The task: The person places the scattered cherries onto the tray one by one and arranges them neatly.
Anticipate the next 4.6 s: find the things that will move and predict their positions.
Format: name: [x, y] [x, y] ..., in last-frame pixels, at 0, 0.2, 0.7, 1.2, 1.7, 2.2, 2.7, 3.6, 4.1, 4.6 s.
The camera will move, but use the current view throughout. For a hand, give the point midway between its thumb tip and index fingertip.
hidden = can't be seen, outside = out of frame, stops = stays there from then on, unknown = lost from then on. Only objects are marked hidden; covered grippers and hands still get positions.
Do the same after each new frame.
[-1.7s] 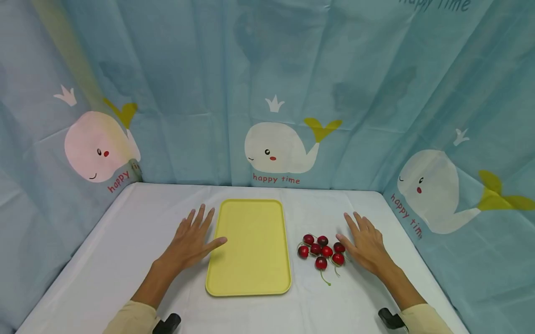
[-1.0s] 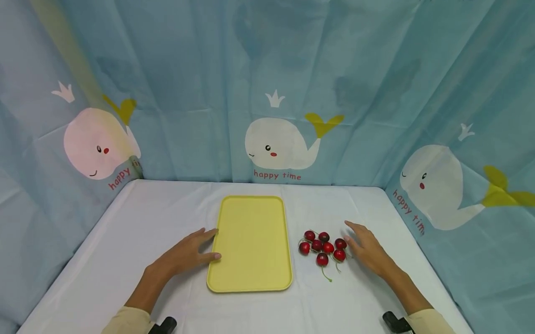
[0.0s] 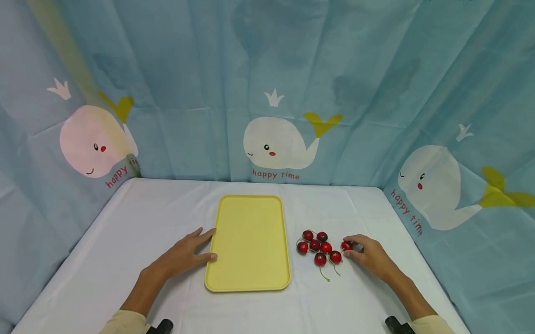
dark red cherry with stem: [347, 246] [350, 244] [342, 240] [326, 241] [309, 242] [295, 248] [282, 254] [259, 262] [246, 270] [236, 275]
right hand: [340, 248] [342, 247] [335, 243] [318, 243] [300, 246] [287, 252] [274, 257] [250, 266] [237, 274] [225, 279]

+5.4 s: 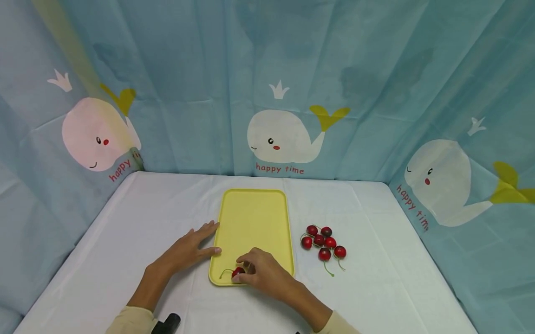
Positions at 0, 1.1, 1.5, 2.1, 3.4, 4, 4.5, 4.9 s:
right hand: [229, 275] [266, 260] [282, 255] [304, 252] [335, 251] [339, 258] [339, 258] [333, 254]

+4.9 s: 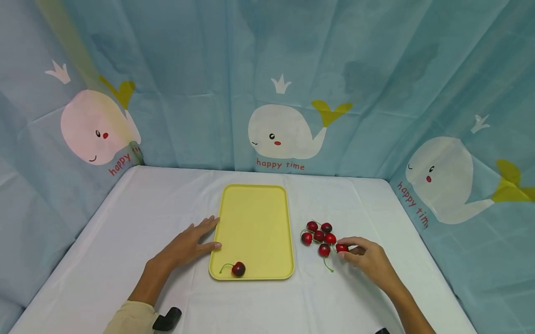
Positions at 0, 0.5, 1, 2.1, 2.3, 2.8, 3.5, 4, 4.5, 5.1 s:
red cherry with stem: [342, 249] [333, 245] [321, 240] [298, 238] [294, 237] [285, 239] [268, 243] [260, 246] [252, 249] [245, 250]
right hand: [334, 250] [325, 246] [312, 243] [289, 241] [285, 240] [277, 242] [259, 247] [252, 249] [242, 253] [235, 254]

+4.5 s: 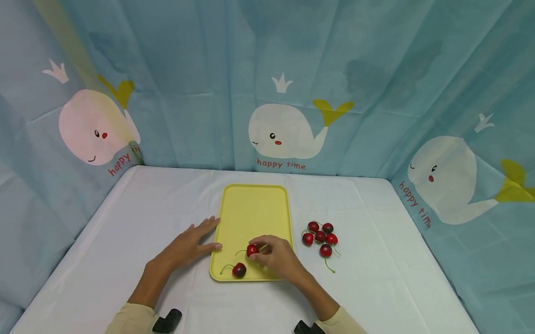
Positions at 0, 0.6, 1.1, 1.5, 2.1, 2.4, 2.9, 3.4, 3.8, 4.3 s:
red cherry with stem: [252, 250] [245, 251] stops
right hand: [243, 254] [236, 255] [232, 256] [233, 255] [239, 251] [244, 250] [258, 248] [271, 248] [283, 246] [298, 245]

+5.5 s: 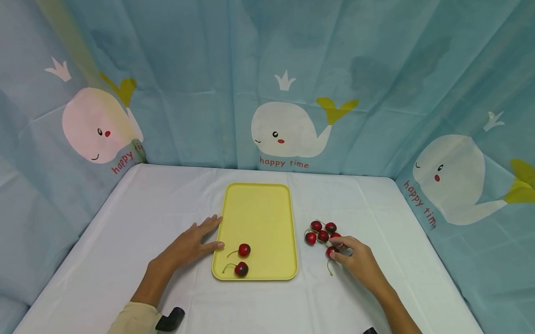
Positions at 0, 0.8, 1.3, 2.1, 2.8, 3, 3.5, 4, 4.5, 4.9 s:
red cherry with stem: [331, 252] [335, 256] [332, 253] [316, 241] [303, 236] [298, 236] [287, 234] [277, 233] [267, 233] [258, 235]
right hand: [326, 250] [329, 259] [327, 255] [311, 244] [296, 239] [291, 239] [279, 237] [268, 236] [258, 236] [250, 237]

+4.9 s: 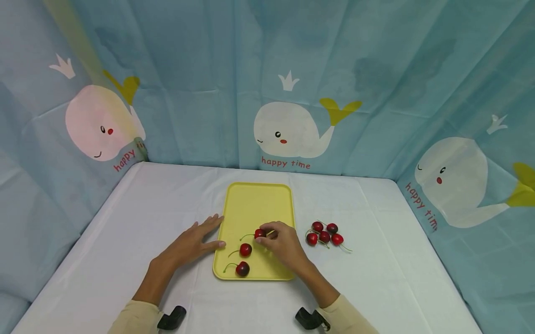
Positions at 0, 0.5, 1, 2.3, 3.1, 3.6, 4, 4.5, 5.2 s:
red cherry with stem: [260, 235] [253, 235] [250, 236] stops
right hand: [252, 237] [244, 237] [241, 237] [250, 234] [271, 231] [293, 230] [305, 229] [319, 229] [329, 237]

